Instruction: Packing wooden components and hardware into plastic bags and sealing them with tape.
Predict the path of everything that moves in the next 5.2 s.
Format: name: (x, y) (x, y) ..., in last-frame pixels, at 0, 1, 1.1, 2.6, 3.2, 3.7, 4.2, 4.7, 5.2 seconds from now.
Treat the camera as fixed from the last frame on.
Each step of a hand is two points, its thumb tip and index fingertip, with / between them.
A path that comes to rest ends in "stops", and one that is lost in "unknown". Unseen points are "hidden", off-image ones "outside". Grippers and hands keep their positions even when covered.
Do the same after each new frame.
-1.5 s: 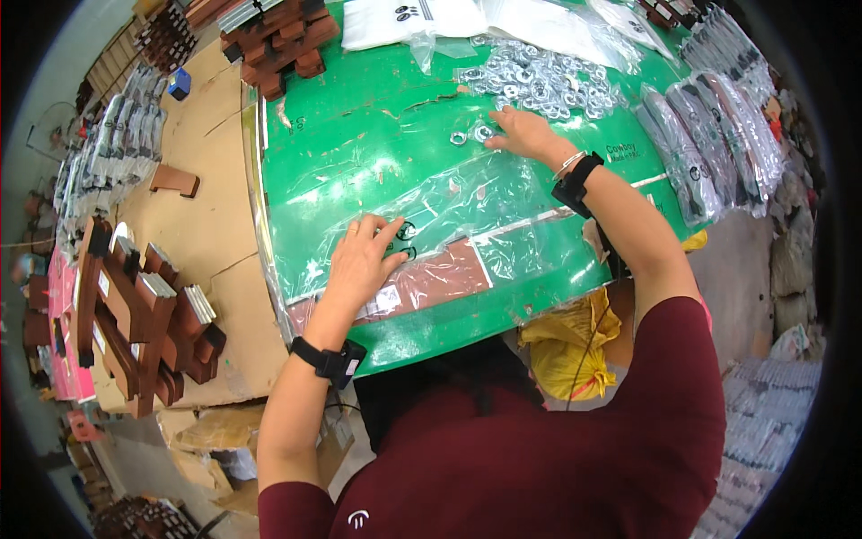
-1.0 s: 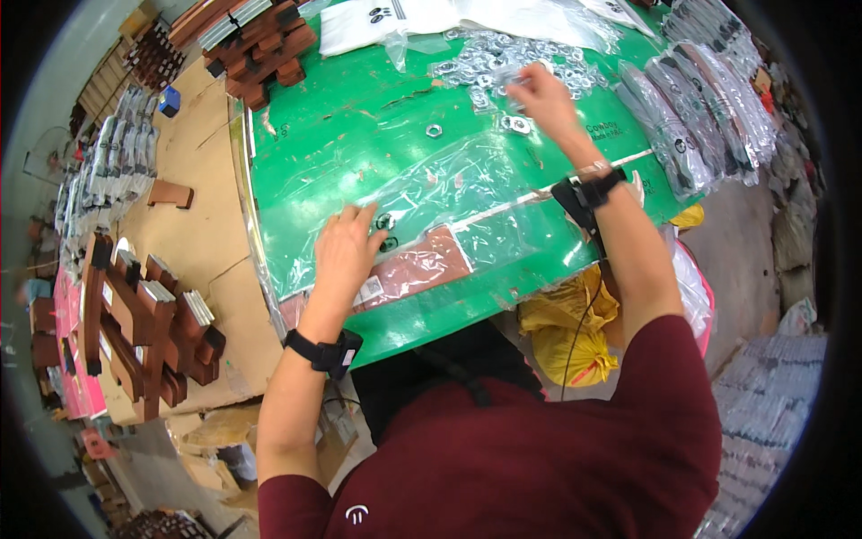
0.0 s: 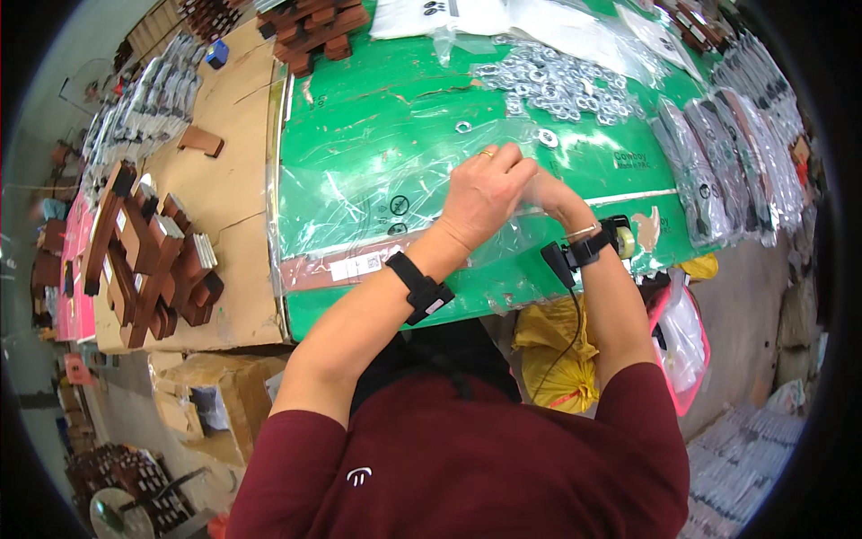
clear plastic bag with warning symbols: (404, 209) (406, 219) (405, 218) (405, 228) (395, 226) (399, 234) (406, 233) (409, 230) (423, 235)
long brown wooden component with label: (374, 261) (369, 268) (369, 269) (388, 285) (388, 285) (380, 284) (384, 282) (380, 282) (390, 279)
small packet of metal washers: hidden (346, 227) (346, 227) (360, 247) (352, 247) stops
left hand: (523, 176)/(525, 174) (452, 251)/(445, 211) (456, 251)/(447, 211) (291, 213)/(283, 197) (259, 209)/(263, 207) (404, 247)/(410, 222) (409, 245)/(398, 206) (460, 258)/(464, 233) (469, 256)/(474, 235)
right hand: (490, 189)/(486, 183) (523, 201)/(527, 191) (524, 200)/(526, 194) (503, 127)/(504, 128) (520, 129)/(528, 114) (425, 298)/(414, 239) (443, 287)/(428, 230) (537, 245)/(571, 235) (551, 238)/(557, 238)

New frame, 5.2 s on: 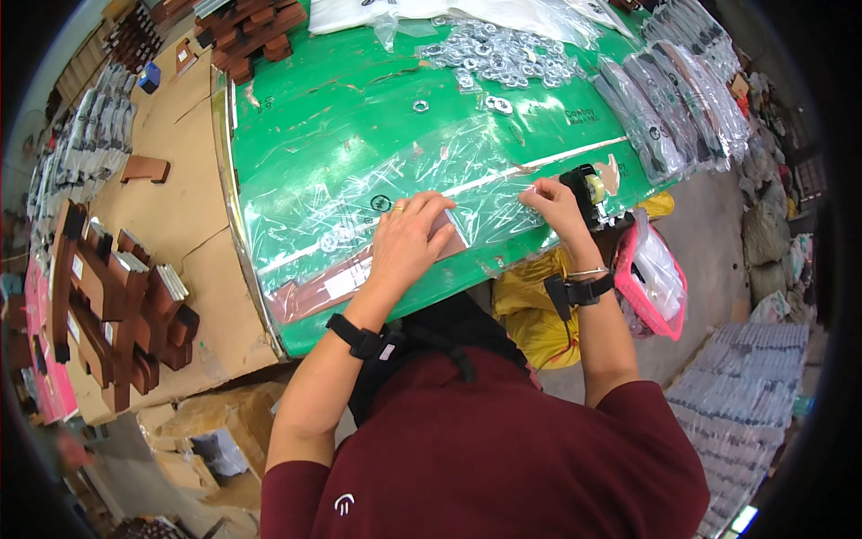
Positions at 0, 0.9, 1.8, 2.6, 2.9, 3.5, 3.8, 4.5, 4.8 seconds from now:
clear plastic bag with warning symbols: (397, 218) (346, 241) (345, 240) (348, 241) (342, 236) (342, 237) (341, 235) (342, 248) (342, 260)
long brown wooden component with label: (369, 272) (361, 279) (360, 271) (362, 283) (359, 294) (356, 283) stops
left hand: (447, 230)/(447, 208) (375, 196)/(349, 155) (422, 255)/(414, 222) (402, 279)/(418, 253) (396, 289)/(411, 263) (397, 280)/(408, 256) (417, 278)/(405, 255) (419, 270)/(406, 256) (419, 270)/(407, 257)
right hand: (518, 199)/(522, 198) (400, 249)/(401, 244) (425, 257)/(395, 200) (400, 161)/(390, 160) (378, 160)/(398, 156) (397, 189)/(418, 171) (394, 178)/(418, 172) (397, 175)/(417, 166) (425, 219)/(439, 215)

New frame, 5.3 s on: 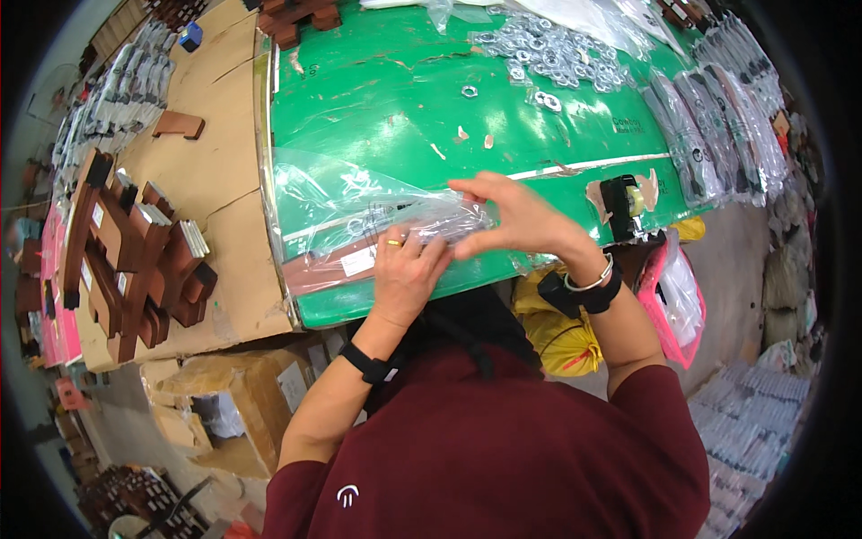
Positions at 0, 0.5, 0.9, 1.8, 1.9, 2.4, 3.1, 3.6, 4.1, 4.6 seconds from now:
clear plastic bag with warning symbols: (377, 232) (373, 232) (366, 243) (360, 239) (360, 234) (357, 238) (363, 239) (361, 241) (363, 237) (367, 232)
right hand: (461, 236)/(453, 183) (441, 194)/(449, 187) (454, 229)/(461, 227) (444, 202)/(435, 191) (439, 192)/(432, 186) (440, 210)/(441, 203) (442, 219)/(445, 197) (446, 217)/(453, 202) (456, 227)/(461, 225) (448, 235)/(450, 230)

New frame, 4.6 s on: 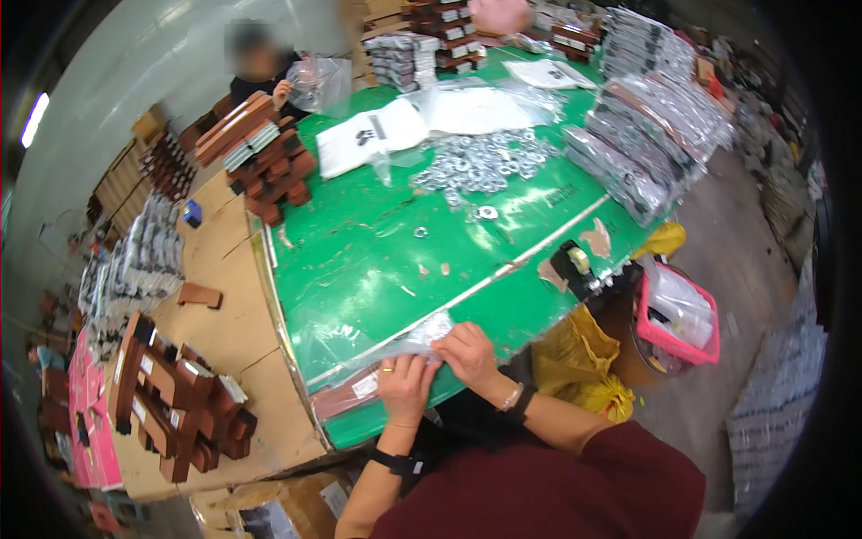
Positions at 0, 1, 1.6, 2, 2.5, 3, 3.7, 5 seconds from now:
clear plastic bag with warning symbols: (373, 364) (376, 366) (378, 366) (376, 362) (380, 367) (379, 367) (382, 367) (404, 373)
long brown wooden component with label: (382, 376) (387, 375) (385, 375) (386, 372) (389, 376) (387, 376) (390, 376) (411, 382)
left hand: (436, 363)/(424, 360) (422, 365)/(425, 352) (421, 371)/(423, 360) (437, 358)/(423, 314) (434, 361)/(425, 345) (418, 357)/(420, 350) (432, 372)/(427, 361) (445, 363)/(433, 327)
right hand: (438, 351)/(438, 346) (439, 347)/(441, 343) (438, 351)/(436, 344) (445, 342)/(445, 340) (450, 350)/(445, 344) (446, 357)/(445, 348) (447, 359)/(447, 353) (458, 319)/(456, 310)

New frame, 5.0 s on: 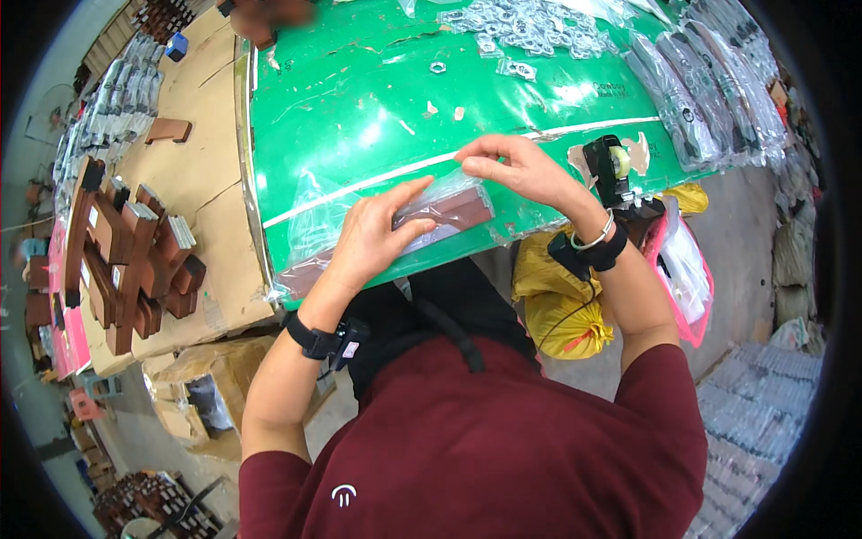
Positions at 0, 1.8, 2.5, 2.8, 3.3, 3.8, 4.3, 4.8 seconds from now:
clear plastic bag with warning symbols: (380, 229) (369, 245) (403, 231) (414, 233) (478, 184) (550, 167) (557, 168) (564, 184)
long brown wooden component with label: (387, 241) (377, 252) (406, 239) (417, 239) (482, 192) (552, 175) (561, 175) (564, 193)
left hand: (433, 226)/(427, 179) (425, 250)/(419, 203) (449, 233)/(451, 189) (461, 237)/(464, 192) (513, 200)/(520, 153) (573, 184)/(582, 135) (584, 185)/(596, 139) (582, 207)/(603, 165)
right hand: (462, 176)/(461, 166) (453, 236)/(431, 196) (484, 221)/(488, 170) (578, 220)/(590, 194) (612, 215)/(651, 183) (595, 191)/(624, 165) (612, 191)/(626, 175) (607, 218)/(606, 213)

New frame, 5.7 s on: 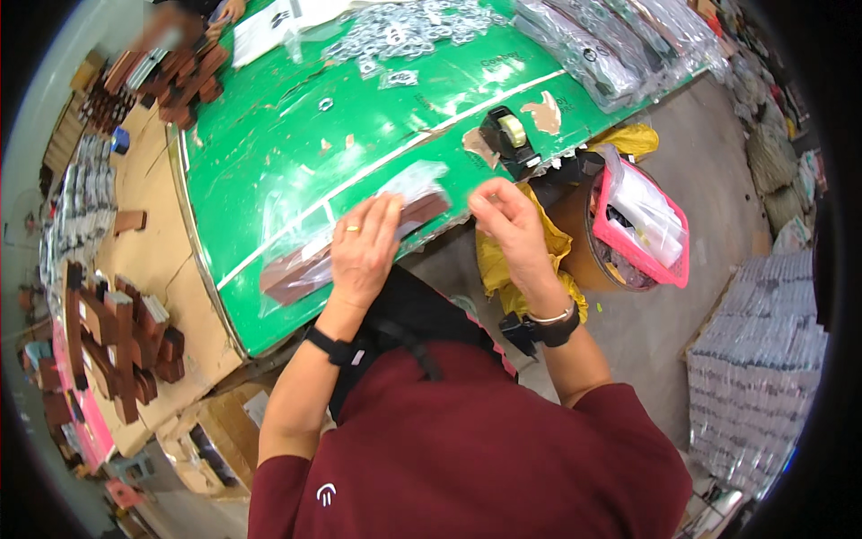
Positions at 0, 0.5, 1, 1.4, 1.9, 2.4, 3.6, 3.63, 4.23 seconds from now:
clear plastic bag with warning symbols: (350, 233) (361, 238) (362, 240) (358, 241) (355, 230) (352, 223) (326, 231) (325, 230) (337, 231)
long brown wooden component with label: (354, 245) (366, 247) (365, 249) (360, 250) (358, 235) (354, 224) (329, 238) (329, 237) (342, 235)
left hand: (389, 239)/(395, 197) (419, 237)/(425, 211) (427, 240)/(434, 220) (419, 231)/(431, 201) (399, 226)/(408, 173) (396, 209)/(394, 162) (359, 243)/(355, 194) (359, 242)/(355, 194) (391, 226)/(387, 182)
right hand: (473, 202)/(474, 203) (436, 209)/(443, 213) (444, 218)/(455, 208) (440, 212)/(451, 200) (426, 212)/(451, 194) (413, 194)/(448, 185) (543, 131)/(555, 108) (544, 131)/(555, 109) (428, 324)/(420, 320)

